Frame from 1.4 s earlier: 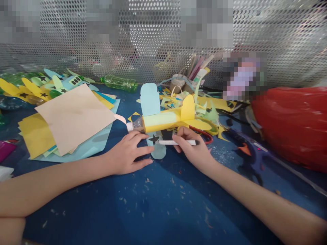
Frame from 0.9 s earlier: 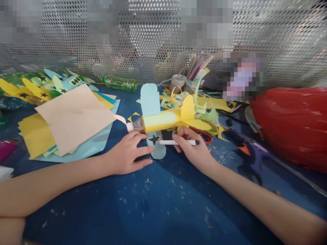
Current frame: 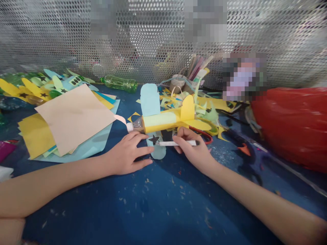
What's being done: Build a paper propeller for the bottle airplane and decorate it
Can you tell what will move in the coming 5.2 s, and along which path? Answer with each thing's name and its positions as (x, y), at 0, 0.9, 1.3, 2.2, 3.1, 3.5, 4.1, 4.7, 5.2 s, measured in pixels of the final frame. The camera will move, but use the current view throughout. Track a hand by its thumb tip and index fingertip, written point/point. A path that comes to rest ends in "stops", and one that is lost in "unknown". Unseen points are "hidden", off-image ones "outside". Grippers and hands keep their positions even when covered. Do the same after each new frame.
white marker with black tip: (178, 143) (182, 141) (180, 141) (180, 142) (180, 142) (181, 142) stops

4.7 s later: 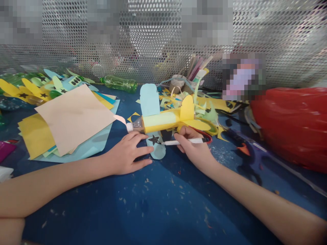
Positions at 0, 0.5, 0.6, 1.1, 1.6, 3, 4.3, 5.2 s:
bottle airplane with yellow and blue paper wings: (159, 121) (160, 121) (160, 121) (160, 121) (160, 121) (160, 120) (158, 109) (163, 107)
white marker with black tip: (184, 142) (182, 141) (181, 141) (182, 141) (181, 142) (191, 141) (187, 147) (194, 138)
left hand: (152, 161)/(153, 150) (152, 161)/(153, 151) (152, 160)/(153, 150) (152, 160)/(153, 150) (151, 160)/(153, 150) (151, 160)/(152, 149) (150, 159)/(146, 151) (166, 108)/(164, 100)
right hand: (173, 134)/(185, 142) (171, 132)/(182, 141) (170, 132)/(182, 140) (170, 132)/(183, 141) (171, 133)/(181, 141) (185, 128)/(192, 139) (178, 143)/(180, 142) (189, 135)/(186, 131)

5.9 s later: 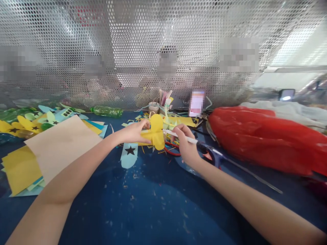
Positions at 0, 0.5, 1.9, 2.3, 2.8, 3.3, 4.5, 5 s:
white marker with black tip: (180, 136) (177, 139) (178, 138) (174, 142) (173, 141) (174, 139) (174, 141) (177, 137)
right hand: (174, 128)/(175, 134) (169, 132)/(175, 139) (172, 133)/(178, 138) (167, 136)/(173, 142) (166, 136)/(173, 141) (166, 133)/(173, 138) (166, 135)/(172, 140) (170, 131)/(173, 135)

